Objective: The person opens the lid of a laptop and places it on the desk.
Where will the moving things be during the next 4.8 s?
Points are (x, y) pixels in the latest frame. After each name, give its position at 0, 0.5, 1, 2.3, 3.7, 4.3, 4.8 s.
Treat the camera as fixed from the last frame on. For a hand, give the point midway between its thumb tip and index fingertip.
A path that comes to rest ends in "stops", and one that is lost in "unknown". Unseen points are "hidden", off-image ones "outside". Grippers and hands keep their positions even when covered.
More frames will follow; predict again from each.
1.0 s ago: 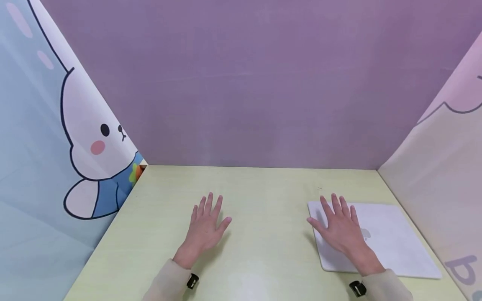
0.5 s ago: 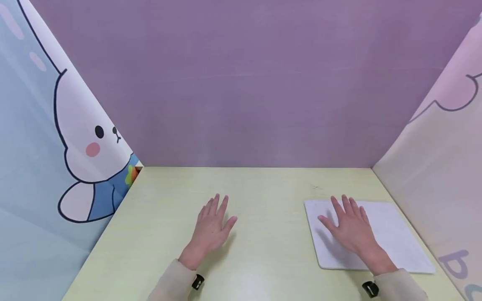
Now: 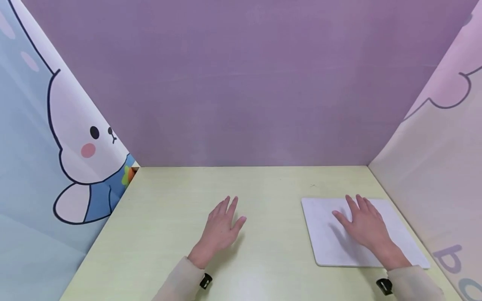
right hand: (340, 205) (359, 205) (375, 207) (394, 224) (390, 227) (388, 216) (387, 216)

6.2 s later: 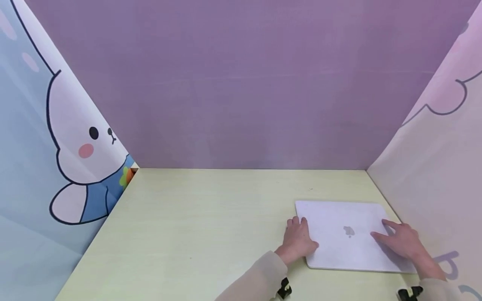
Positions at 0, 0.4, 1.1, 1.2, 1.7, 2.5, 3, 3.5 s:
silver laptop: (349, 234) (342, 231) (332, 230) (331, 230) (324, 231) (312, 229) (303, 228) (293, 228)
left hand: (309, 233) (299, 230) (288, 228) (287, 228) (280, 227) (270, 225) (262, 224) (253, 225)
right hand: (379, 226) (372, 226) (362, 226) (361, 226) (353, 226) (340, 225) (330, 223) (320, 224)

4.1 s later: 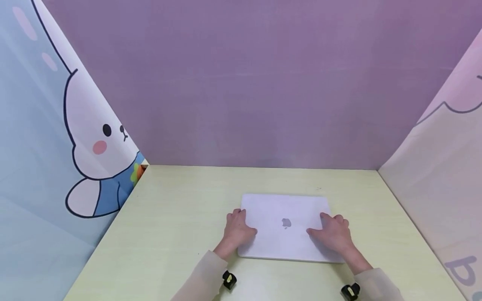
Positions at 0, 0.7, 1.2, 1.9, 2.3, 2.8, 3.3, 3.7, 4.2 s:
silver laptop: (287, 226) (275, 229) (270, 230) (264, 231) stops
left hand: (248, 222) (238, 224) (232, 224) (226, 226) (225, 229) (225, 234) (222, 237) (223, 236) (222, 243)
right hand: (314, 224) (304, 227) (298, 228) (294, 231) (290, 237) (274, 247) (268, 252) stops

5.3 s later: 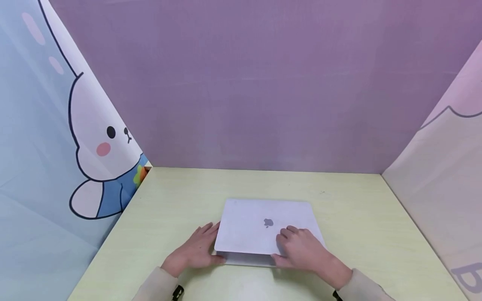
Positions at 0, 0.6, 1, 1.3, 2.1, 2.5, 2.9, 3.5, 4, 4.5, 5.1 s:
silver laptop: (269, 230) (269, 230) (269, 229) (269, 229) (268, 230) (269, 229) (269, 229) (269, 226) (269, 223) (270, 220) (269, 218)
right hand: (278, 252) (279, 243) (278, 236) (278, 230) (277, 219) (279, 215) (280, 206) (280, 195) (279, 185) (278, 177) (276, 166)

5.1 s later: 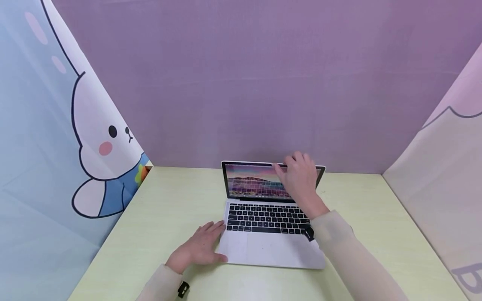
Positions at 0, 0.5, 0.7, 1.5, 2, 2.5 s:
right hand: (278, 165) (277, 161) (277, 160) (276, 153) stops

